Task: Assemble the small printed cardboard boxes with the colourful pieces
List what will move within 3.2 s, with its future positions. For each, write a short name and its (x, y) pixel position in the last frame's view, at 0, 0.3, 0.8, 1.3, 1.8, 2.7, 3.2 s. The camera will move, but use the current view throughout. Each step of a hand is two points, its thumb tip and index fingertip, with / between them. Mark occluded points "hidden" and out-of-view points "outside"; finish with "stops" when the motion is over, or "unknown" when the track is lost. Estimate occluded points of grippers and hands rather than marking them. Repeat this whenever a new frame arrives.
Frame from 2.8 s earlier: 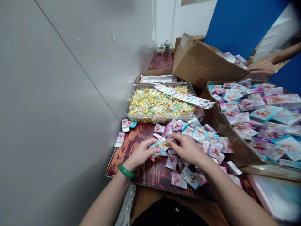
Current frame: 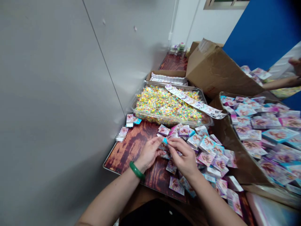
small blue printed cardboard box: (163, 145) (162, 143) (195, 137) stops
long white printed sticker strip: (194, 103) (194, 103) (194, 103) (190, 98) (175, 127) (169, 142) (172, 145)
left hand: (163, 138)/(165, 140) (159, 135)/(164, 137) (161, 133)/(163, 134) (160, 131)/(161, 133) (180, 115)/(182, 119) (173, 144)/(171, 145) (171, 144)/(169, 147)
right hand: (170, 146)/(165, 144) (168, 149)/(165, 138) (202, 125)/(201, 123) (200, 109)/(205, 107) (182, 147)/(189, 135) (173, 145)/(167, 139) (173, 148)/(168, 145)

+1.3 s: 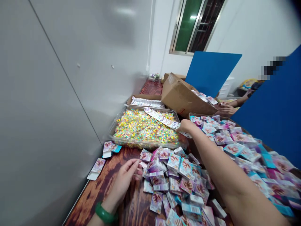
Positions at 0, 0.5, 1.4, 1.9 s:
long white printed sticker strip: (167, 122) (153, 157) (146, 179) (150, 182)
left hand: (140, 163)/(141, 164) (157, 143)/(159, 147) (150, 182)/(149, 181) (149, 181)/(148, 185)
right hand: (177, 131)/(181, 128) (161, 182)/(167, 165) (151, 182)/(144, 175) (152, 185)/(147, 181)

